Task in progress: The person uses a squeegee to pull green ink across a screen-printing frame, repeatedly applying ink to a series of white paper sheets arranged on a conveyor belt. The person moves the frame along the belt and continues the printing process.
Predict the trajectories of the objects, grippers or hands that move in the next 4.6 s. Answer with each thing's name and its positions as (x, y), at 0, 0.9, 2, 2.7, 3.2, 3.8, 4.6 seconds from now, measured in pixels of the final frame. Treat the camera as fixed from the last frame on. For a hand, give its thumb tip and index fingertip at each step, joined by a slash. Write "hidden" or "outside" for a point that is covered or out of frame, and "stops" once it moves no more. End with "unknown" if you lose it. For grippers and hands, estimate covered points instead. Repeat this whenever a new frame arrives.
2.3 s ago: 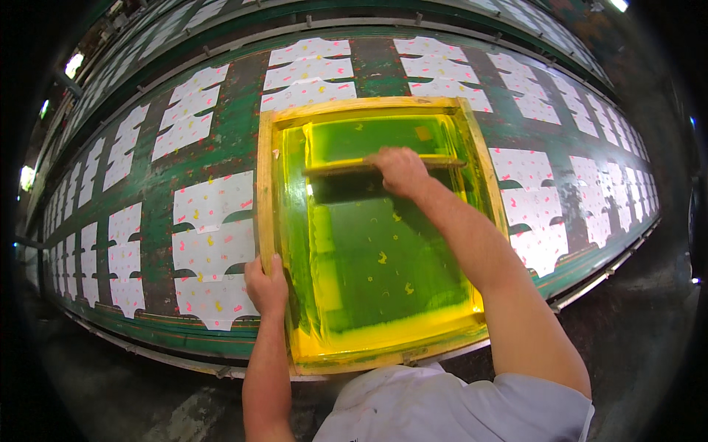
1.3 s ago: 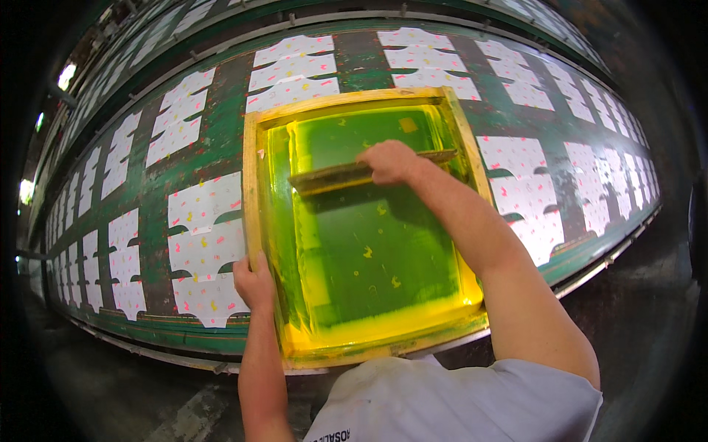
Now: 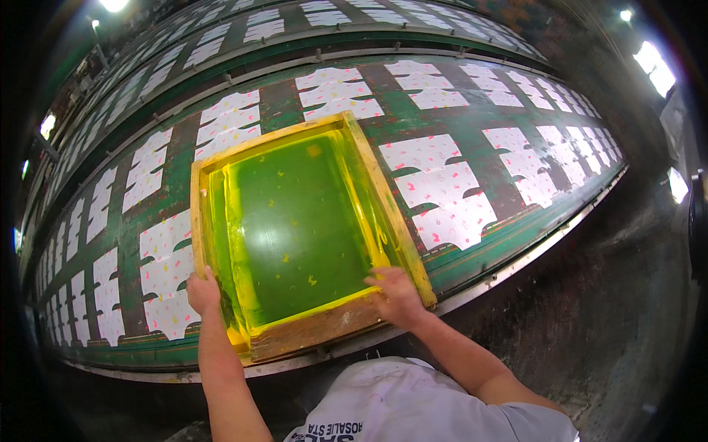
wooden screen-printing frame with green mesh: (299, 230) (298, 224) (426, 184) (423, 194) (436, 195) (432, 186) (423, 183)
wooden squeegee: (319, 325) (319, 325) (319, 325) (466, 277) (474, 251) (467, 224) (397, 118)
left hand: (207, 268)/(198, 277) (213, 282)/(206, 281) (345, 238)/(332, 239) (352, 235)/(338, 240) (361, 227)/(347, 228) (366, 221)/(351, 229) (363, 222)/(356, 238)
right hand: (373, 299)/(369, 280) (411, 256)/(410, 235) (514, 213)/(511, 200) (497, 271)/(488, 253) (484, 255)/(469, 249) (474, 228)/(460, 223) (415, 115)/(399, 111)

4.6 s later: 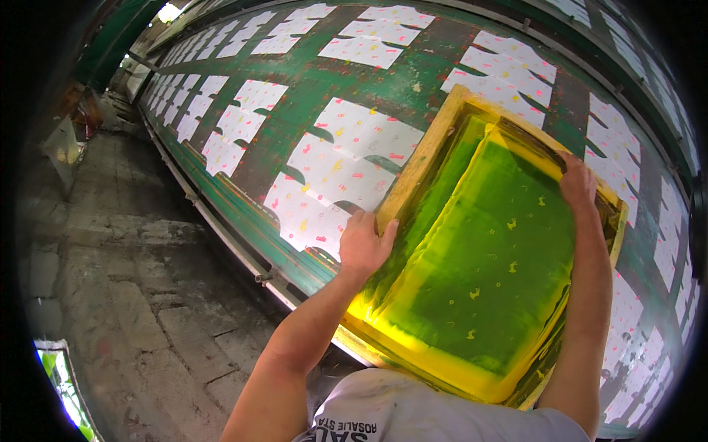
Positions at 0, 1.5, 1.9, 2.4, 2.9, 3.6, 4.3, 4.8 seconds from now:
wooden screen-printing frame with green mesh: (492, 252) (501, 260) (503, 265) (500, 270) (539, 283) (600, 338) (586, 326) (589, 350)
wooden squeegee: (550, 158) (439, 354) (435, 361) (435, 361) (435, 361) (435, 361) (521, 403) (547, 412)
left hand: (394, 223)/(374, 229) (398, 221)/(378, 202) (386, 221)/(367, 207) (380, 221)/(367, 208) (397, 219)/(390, 207) (519, 309)/(510, 299) (526, 319)/(518, 307) (552, 319)/(538, 300)
right hand: (571, 175)/(559, 153) (435, 385)/(436, 364) (522, 376)/(547, 366) (532, 374)/(552, 362) (560, 390)/(576, 376) (596, 406)/(608, 395) (543, 440)/(549, 428) (554, 430)/(555, 418)

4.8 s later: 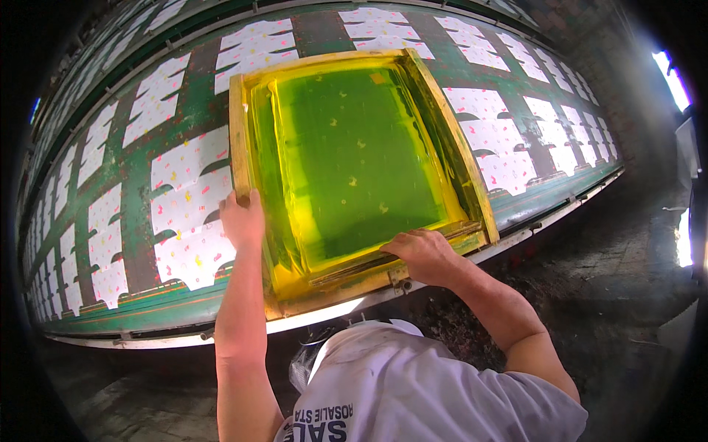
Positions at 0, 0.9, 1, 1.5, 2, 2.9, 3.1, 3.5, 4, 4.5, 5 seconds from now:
wooden screen-printing frame with green mesh: (354, 171) (348, 164) (346, 164) (343, 164) (348, 169) (351, 158) (345, 158) (361, 153) (368, 151) (439, 134) (491, 133)
wooden squeegee: (396, 254) (350, 118) (344, 100) (335, 72) (363, 155) (393, 262) stops
left hand: (254, 191)/(235, 193) (246, 200)/(233, 201) (244, 203)/(230, 203) (240, 211)/(228, 209) (244, 198)/(233, 197) (247, 198)/(226, 205) (242, 200)/(222, 207) (243, 207)/(226, 211) (241, 209)/(232, 210) (314, 173)/(305, 169) (412, 163)/(403, 160)
right hand: (406, 259)/(385, 249) (355, 121)/(337, 112) (349, 102)/(331, 93) (348, 69)/(331, 62) (370, 153)/(351, 146) (400, 282)/(391, 260) (450, 225)/(451, 205) (462, 195)/(470, 167) (473, 187)/(474, 165) (519, 170)/(517, 154) (547, 171)/(545, 159)

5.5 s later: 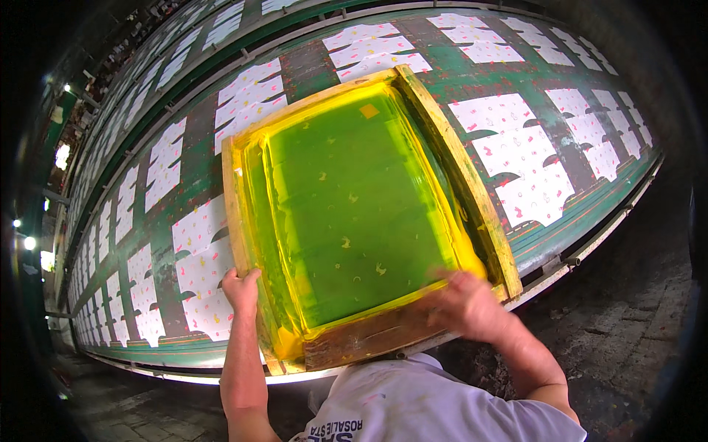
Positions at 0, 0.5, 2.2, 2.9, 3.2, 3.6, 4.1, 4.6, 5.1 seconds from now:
wooden screen-printing frame with green mesh: (354, 212) (355, 224) (346, 217) (354, 225) (355, 225) (360, 212) (363, 204) (361, 209) (394, 197)
wooden squeegee: (385, 328) (383, 313) (332, 111) (376, 230) (400, 287) (396, 314) (402, 319) stops
left hand: (256, 270)/(249, 267) (258, 260)/(251, 261) (253, 271)/(247, 276) (254, 254)/(247, 259) (256, 253)/(244, 253) (252, 254)/(240, 257) (247, 258)/(236, 270) (254, 269)/(243, 269) (256, 260)/(250, 256)
right hand: (444, 315)/(430, 292) (399, 313)/(381, 303) (334, 109)/(321, 105) (378, 231)/(362, 226) (399, 292)/(381, 286) (390, 346)/(385, 318) (479, 234)/(480, 202) (502, 205)/(496, 192) (523, 180)/(509, 164)

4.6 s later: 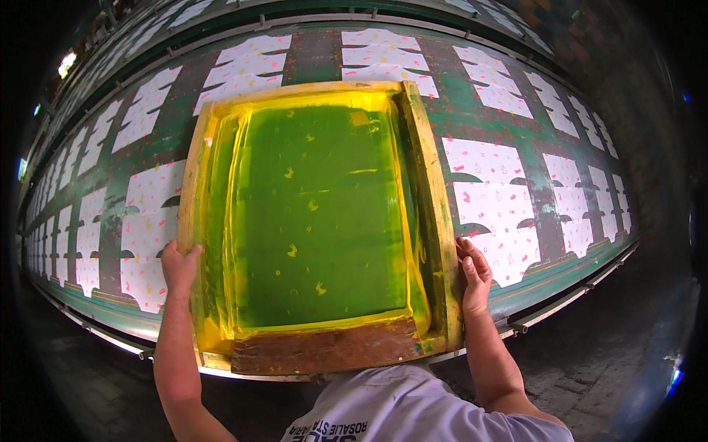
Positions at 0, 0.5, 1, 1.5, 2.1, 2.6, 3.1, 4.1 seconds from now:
wooden screen-printing frame with green mesh: (319, 219) (356, 217) (469, 202) (504, 206) (471, 213) (483, 221) (484, 221) (471, 205)
wooden squeegee: (325, 347) (325, 347) (325, 347) (325, 347) (482, 310) (508, 303) (499, 252) (462, 110)
left hand: (196, 248)/(186, 244) (200, 239)/(195, 232) (313, 229)/(301, 220) (375, 232)/(362, 226) (380, 231)/(366, 224) (391, 221)/(370, 210) (396, 220)/(372, 215) (386, 221)/(375, 231)
right hand: (466, 255)/(462, 240) (496, 239)/(486, 217) (555, 232)/(548, 216) (577, 234)/(566, 219) (533, 316)/(527, 299) (530, 308)/(518, 297) (514, 259)/(504, 245) (478, 114)/(463, 103)

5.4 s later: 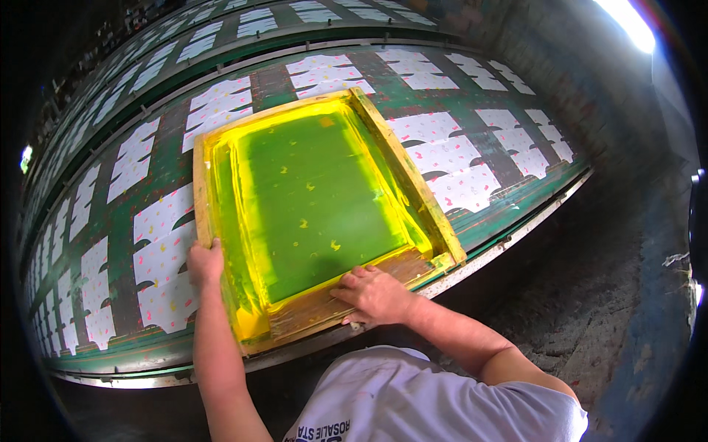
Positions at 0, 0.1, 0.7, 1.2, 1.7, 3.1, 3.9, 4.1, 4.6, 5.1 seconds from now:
wooden screen-printing frame with green mesh: (312, 212) (310, 209) (320, 199) (318, 198) (366, 176) (433, 173) (442, 164) (437, 159) (434, 166) (429, 167)
wooden squeegee: (350, 295) (350, 294) (355, 297) (355, 297) (355, 297) (471, 249) (482, 215) (462, 179) (407, 110) (401, 101)
left hand: (216, 241)/(202, 246) (212, 241)/(200, 248) (204, 247)/(188, 255) (206, 261)/(197, 259) (236, 235)/(229, 231) (360, 193)/(350, 191) (374, 187)/(361, 185) (373, 188)/(361, 187) (371, 189)/(360, 190) (366, 191)/(357, 194)
right hand: (347, 323)/(337, 293) (353, 324)/(343, 295) (426, 231)/(429, 196) (435, 224)/(428, 204) (473, 192)/(463, 179) (509, 231)/(495, 221) (497, 216)/(481, 208) (474, 180)/(457, 173) (416, 112)/(403, 105) (413, 99)/(400, 94)

